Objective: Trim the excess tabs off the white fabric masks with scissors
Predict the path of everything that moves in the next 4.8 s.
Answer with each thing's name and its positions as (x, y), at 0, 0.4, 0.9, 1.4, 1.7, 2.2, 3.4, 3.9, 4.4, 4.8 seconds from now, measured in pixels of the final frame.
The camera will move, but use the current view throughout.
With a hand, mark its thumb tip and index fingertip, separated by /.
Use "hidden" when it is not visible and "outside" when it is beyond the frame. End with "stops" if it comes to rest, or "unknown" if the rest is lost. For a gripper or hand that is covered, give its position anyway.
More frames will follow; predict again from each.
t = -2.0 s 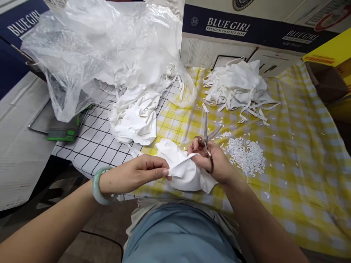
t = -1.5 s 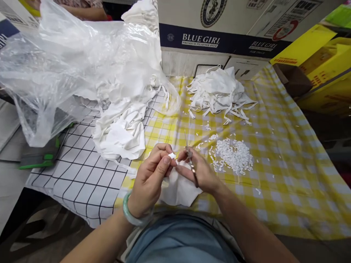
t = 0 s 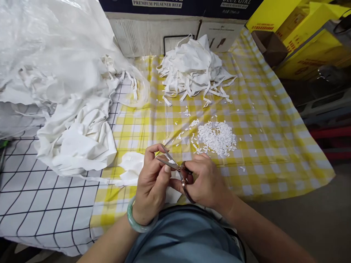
metal scissors: (179, 169) (210, 159) (190, 123) (188, 107) (134, 138) (145, 143) (147, 148) (162, 162) (169, 182) (180, 174)
white fabric mask: (144, 169) (156, 174) (160, 149) (189, 59) (189, 59) (189, 59) hidden hidden hidden hidden
white fabric mask: (81, 146) (81, 146) (81, 146) (81, 146) (93, 161) (106, 155) (126, 169) (122, 172) (107, 177) (116, 177)
left hand: (168, 165)/(176, 171) (182, 160)/(183, 172) (148, 131)/(155, 121) (132, 134)/(128, 125) (128, 180)/(138, 176) (45, 174)/(45, 168) (116, 189)/(137, 188) (131, 197)/(141, 199) (134, 183)/(150, 194) (157, 170)/(168, 179)
right hand: (171, 180)/(190, 183) (196, 170)/(210, 170) (175, 131)/(180, 125) (175, 107)/(186, 100) (128, 153)/(136, 142) (142, 154)/(141, 147) (138, 157)/(138, 153) (161, 162)/(158, 162) (157, 186)/(161, 184) (168, 192)/(187, 180)

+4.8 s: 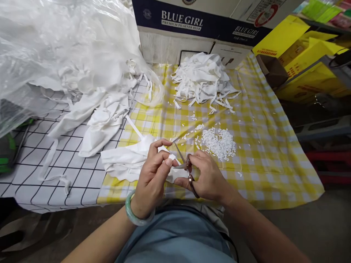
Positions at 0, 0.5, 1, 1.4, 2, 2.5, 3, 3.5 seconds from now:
metal scissors: (185, 167) (185, 164) (185, 163) (205, 158) (214, 142) (170, 127) (177, 147) (174, 164)
white fabric mask: (133, 160) (138, 157) (137, 156) (151, 154) (150, 162) (159, 159) (164, 176) (158, 180)
left hand: (169, 158)/(177, 167) (174, 157)/(182, 167) (176, 158)/(183, 163) (200, 148)/(203, 158) (147, 132)/(153, 131) (142, 149)/(140, 160) (155, 144)/(161, 154) (162, 155)/(167, 165)
right hand: (174, 180)/(190, 174) (174, 177)/(193, 174) (174, 174)/(193, 173) (196, 162)/(211, 171) (200, 149)/(208, 147) (152, 138)/(158, 136) (159, 158)/(167, 155) (163, 179)/(183, 173)

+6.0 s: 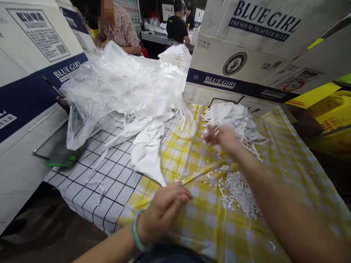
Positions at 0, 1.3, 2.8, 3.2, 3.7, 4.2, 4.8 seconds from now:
metal scissors: hidden (208, 197) (220, 215) (251, 214) (233, 212) (226, 221) (225, 223)
white fabric mask: (148, 155) (191, 177) (220, 181) (225, 181) (213, 177) (223, 181) (222, 181)
left hand: (186, 194)/(191, 199) (195, 203)/(204, 218) (219, 204)/(222, 217) (232, 205)/(234, 220) (215, 200)/(219, 217) (222, 208)/(229, 226) (221, 210)/(228, 230)

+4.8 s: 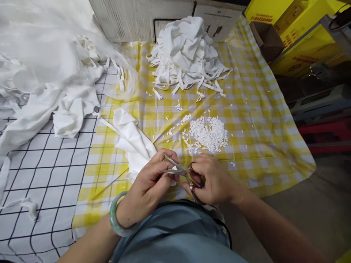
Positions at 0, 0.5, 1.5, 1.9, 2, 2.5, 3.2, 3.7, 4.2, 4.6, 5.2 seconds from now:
metal scissors: (185, 173) (185, 173) (198, 170) (188, 153) (153, 150) (138, 155) (159, 156) (169, 167) (172, 168) (172, 167) (186, 165)
white fabric mask: (135, 143) (135, 144) (143, 155) (153, 159) (149, 156) (141, 159) (148, 163) (139, 156) (135, 152) (133, 151) (139, 155)
left hand: (171, 168)/(179, 184) (173, 168)/(181, 181) (197, 173)/(203, 159) (115, 137)/(120, 135) (116, 139)/(117, 140) (104, 172)/(119, 181) (127, 190)/(136, 197) (142, 164)/(154, 174) (151, 162)/(159, 173) (154, 164)/(162, 173) (177, 159)/(181, 169)
right hand: (185, 185)/(202, 184) (181, 185)/(202, 185) (178, 172)/(180, 179) (168, 163)/(180, 148) (143, 160)/(155, 143) (124, 162)/(125, 156) (129, 166)/(148, 160) (157, 184)/(170, 169) (161, 186)/(181, 176) (160, 186)/(182, 177) (175, 174)/(195, 177)

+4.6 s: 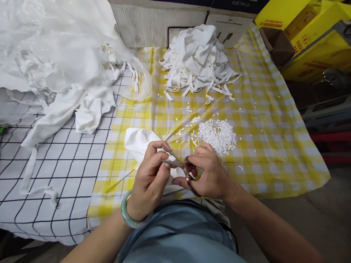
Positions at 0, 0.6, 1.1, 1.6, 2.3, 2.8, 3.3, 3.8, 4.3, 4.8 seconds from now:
metal scissors: (183, 165) (195, 164) (168, 179) outside (155, 146) (184, 155) (162, 142) (181, 166) stops
white fabric mask: (145, 149) (149, 153) (149, 159) (183, 22) (192, 46) stops
white fabric mask: (93, 110) (93, 110) (93, 110) (93, 110) (139, 146) (156, 164) (155, 169) (162, 175) (143, 170) (140, 171)
left hand: (169, 160)/(175, 169) (189, 157)/(192, 167) (144, 175)/(142, 156) (182, 26)/(175, 14) (142, 169)/(145, 168) (138, 121)/(145, 121) (125, 163)/(137, 173) (154, 155)/(164, 165) (168, 160)/(173, 171) (170, 161)/(176, 170)
right hand: (172, 182)/(192, 176) (185, 172)/(204, 177) (170, 183)/(166, 171) outside (135, 162)/(152, 149) (165, 163)/(176, 152) (154, 144)/(153, 139) (160, 177)/(170, 163) (170, 182)/(193, 179) (171, 179)/(192, 179)

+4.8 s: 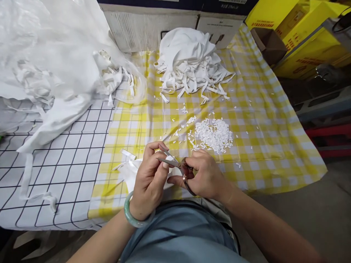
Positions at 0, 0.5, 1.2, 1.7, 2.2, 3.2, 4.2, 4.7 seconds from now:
metal scissors: (180, 166) (198, 159) (193, 161) (196, 175) (184, 142) (139, 171) (180, 164) (181, 162)
white fabric mask: (138, 172) (150, 170) (162, 172) (156, 180) (155, 176) (136, 169) (171, 166) (170, 163)
left hand: (166, 160)/(173, 169) (192, 149)/(195, 159) (145, 159)/(151, 156) (134, 176)/(136, 176) (88, 151)/(83, 159) (105, 193)/(123, 197) (165, 160)/(168, 174) (170, 158)/(175, 167)
right hand: (168, 179)/(189, 178) (189, 165)/(207, 173) (179, 164)/(187, 156) (178, 186)/(184, 174) (175, 149)/(178, 148) (121, 166)/(127, 167) (168, 182)/(189, 175) (171, 176)/(191, 173)

